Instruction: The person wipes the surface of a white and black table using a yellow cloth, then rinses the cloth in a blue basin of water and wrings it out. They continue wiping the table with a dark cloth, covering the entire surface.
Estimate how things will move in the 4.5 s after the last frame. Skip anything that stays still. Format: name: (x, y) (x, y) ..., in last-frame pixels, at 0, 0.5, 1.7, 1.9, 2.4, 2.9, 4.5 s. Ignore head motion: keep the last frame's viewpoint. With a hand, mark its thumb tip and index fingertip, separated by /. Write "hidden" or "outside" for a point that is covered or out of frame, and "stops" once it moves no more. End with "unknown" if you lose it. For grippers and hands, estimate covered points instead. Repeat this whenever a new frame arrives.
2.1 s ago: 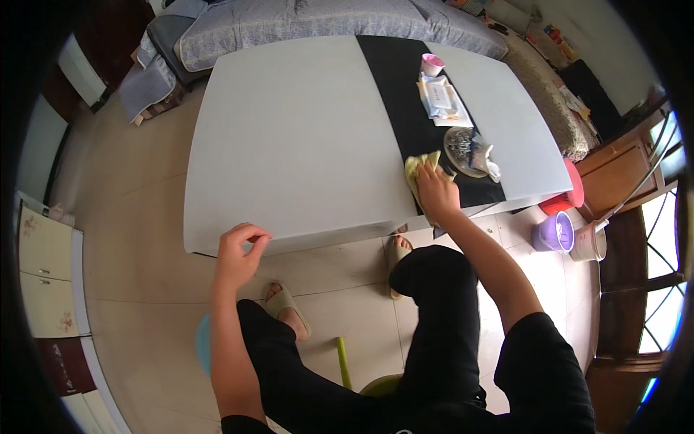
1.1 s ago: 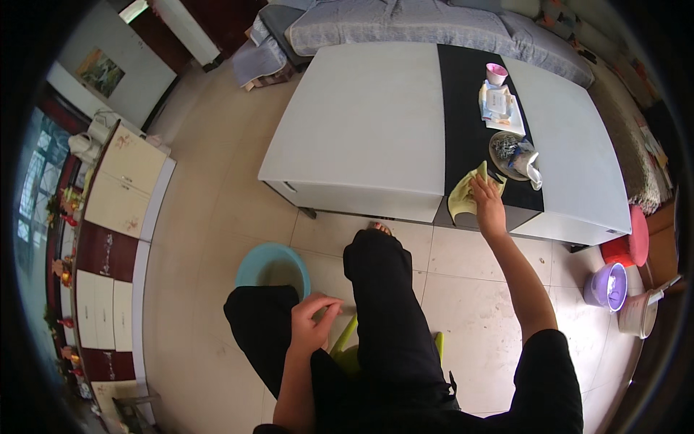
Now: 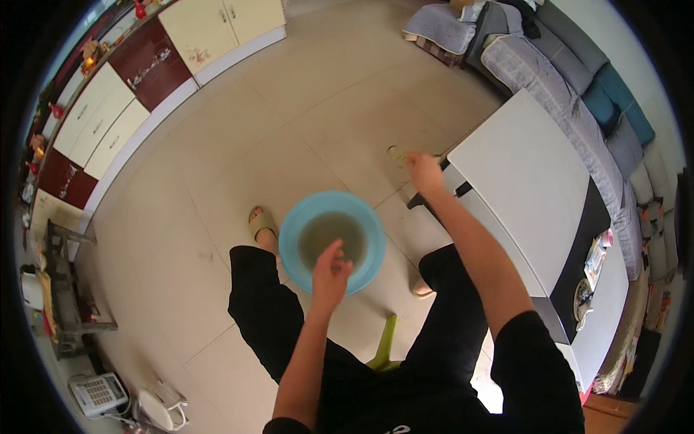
two-sided yellow and dark gray cloth: (406, 157) (339, 250) (355, 247) (356, 235) (352, 254) (339, 239) (327, 239)
left hand: (351, 265)/(340, 243) (318, 242)/(311, 229) (363, 238)/(363, 243) (361, 229)/(357, 240) (353, 244)/(352, 248) (338, 229)/(327, 226) (323, 218)/(323, 231)
right hand: (408, 162)/(409, 164) (355, 236)/(365, 239) (359, 230)/(358, 237) (357, 233)/(350, 237) (362, 235)/(351, 247) (367, 235)/(359, 247) (325, 247)/(326, 238)

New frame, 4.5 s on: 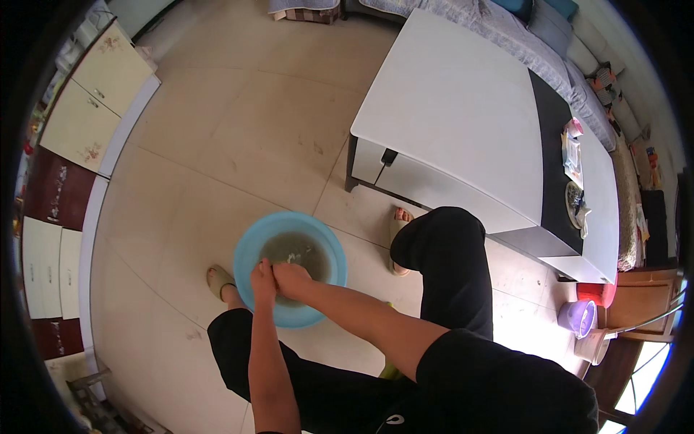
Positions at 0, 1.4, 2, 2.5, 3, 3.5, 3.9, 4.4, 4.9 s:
two-sided yellow and dark gray cloth: (278, 276) (287, 223) (537, 192) (553, 158) (513, 171) (524, 162) (521, 162) (518, 164) (514, 173)
left hand: (263, 258)/(270, 269) (260, 167)/(273, 181) (494, 189)/(486, 174) (518, 138)/(520, 133) (481, 197)/(499, 179) (497, 168)/(510, 168) (484, 202)/(495, 215) (509, 205)/(506, 201) (498, 186)/(502, 164)
right hand: (280, 285)/(277, 275) (296, 167)/(292, 163) (577, 164)/(568, 165) (573, 186)/(570, 181) (517, 216)/(514, 197) (537, 181)/(533, 177) (532, 196)/(528, 193) (524, 210)/(517, 204) (526, 205)/(527, 190)

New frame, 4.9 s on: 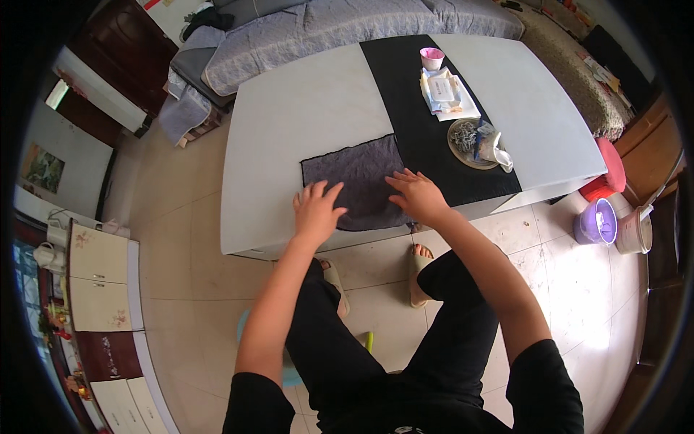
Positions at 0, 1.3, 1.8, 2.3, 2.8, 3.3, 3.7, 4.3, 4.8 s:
two-sided yellow and dark gray cloth: (358, 184) (289, 209) (416, 188) (291, 208) (363, 164) (354, 190) (248, 227) (246, 235) (314, 216)
left hand: (346, 210)/(341, 187) (303, 227)/(286, 204) (449, 199)/(440, 174) (310, 208)/(292, 192) (380, 160)/(366, 140) (385, 184)/(363, 167) (261, 218)/(238, 212) (262, 228)/(236, 224) (337, 217)/(304, 201)
right hand: (391, 203)/(387, 185) (328, 235)/(319, 216) (464, 214)/(459, 198) (337, 225)/(330, 211) (422, 178)/(421, 167) (416, 172)/(416, 157) (399, 187)/(399, 175) (428, 175)/(423, 166) (430, 174)/(427, 169)

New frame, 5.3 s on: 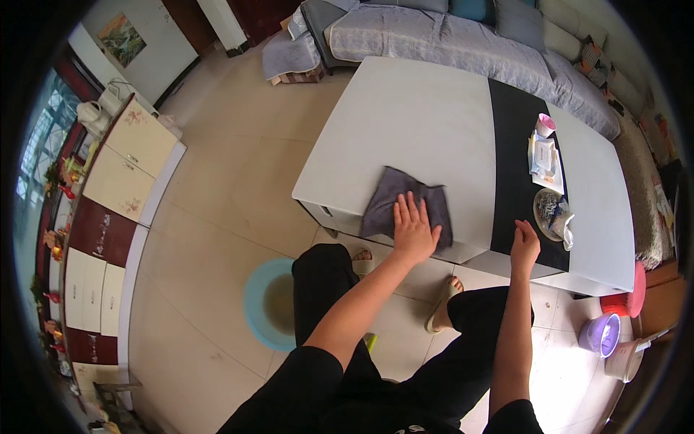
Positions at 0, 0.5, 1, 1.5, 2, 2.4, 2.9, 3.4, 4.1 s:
two-sided yellow and dark gray cloth: (407, 207) (376, 203) (396, 205) (333, 194) (326, 194) (330, 196) (317, 191) (310, 193) (322, 185)
left hand: (430, 221)/(411, 195) (394, 211)/(376, 189) (420, 220)/(402, 194) (354, 202)/(333, 186) (340, 197)/(320, 183) (335, 197)/(314, 185) (323, 191)/(303, 180) (312, 183)/(287, 181) (354, 176)/(324, 165)
right hand: (521, 229)/(519, 222) (521, 230)/(519, 223) (519, 224)/(518, 218) (521, 217)/(520, 210) (519, 210)/(518, 202) (523, 214)/(521, 207) (518, 213)/(516, 206) (515, 209)/(513, 200) (508, 199)/(505, 192)

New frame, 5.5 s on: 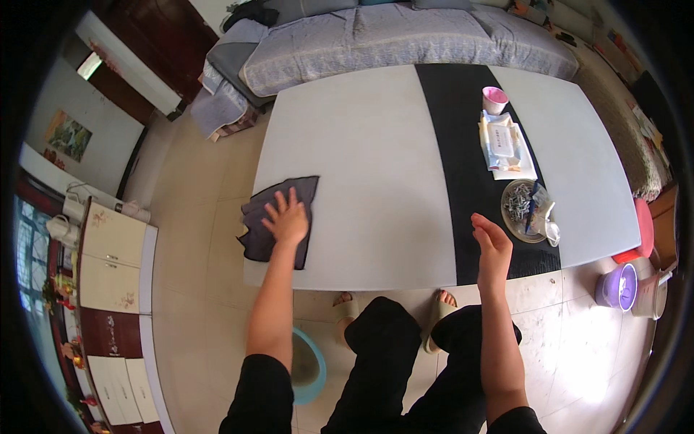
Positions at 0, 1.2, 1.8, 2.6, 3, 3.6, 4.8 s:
two-sided yellow and dark gray cloth: (280, 220) (404, 189) (403, 211) (398, 208) (401, 216) (402, 199) (399, 185)
left hand: (304, 206)/(294, 191) (440, 179)/(439, 168) (427, 198)/(434, 186) (426, 196)/(427, 183) (432, 206)/(432, 192) (432, 175)/(429, 171) (420, 168)/(416, 163)
right hand: (478, 228)/(473, 218) (490, 226)/(486, 218) (484, 225)/(479, 216) (479, 224)/(474, 215) (477, 226)/(472, 215) (477, 226)/(472, 215) (458, 221)/(452, 213)

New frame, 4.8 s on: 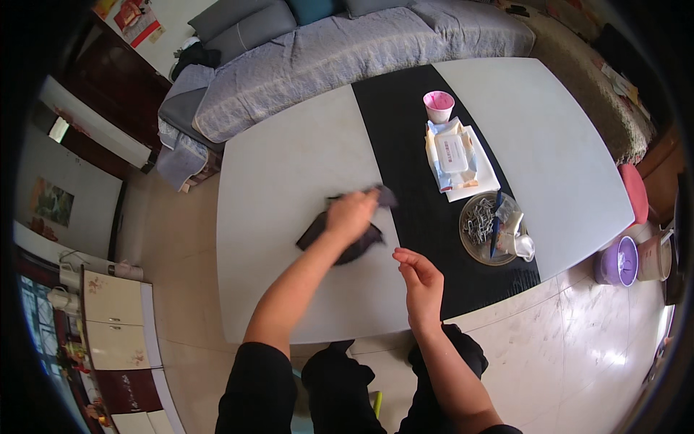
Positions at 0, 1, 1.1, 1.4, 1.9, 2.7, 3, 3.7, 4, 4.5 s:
two-sided yellow and dark gray cloth: (347, 226) (390, 209) (392, 213) (314, 221) (254, 313) (311, 321) (247, 335) (234, 319) (301, 314) (262, 321)
left hand: (365, 203)/(361, 197) (425, 217)/(438, 209) (432, 234)/(445, 226) (333, 217)/(323, 200) (260, 308)/(250, 299) (319, 339)/(321, 321) (256, 339)/(252, 327) (238, 320)/(231, 304) (318, 318)/(319, 298) (279, 328)/(264, 310)
right hand: (405, 264)/(396, 257) (421, 252)/(415, 242) (422, 251)/(416, 241) (430, 250)/(423, 242) (431, 254)/(424, 247) (431, 259)/(424, 248) (411, 265)/(404, 254) (385, 264)/(376, 258) (372, 264)/(364, 257) (376, 268)/(367, 262)

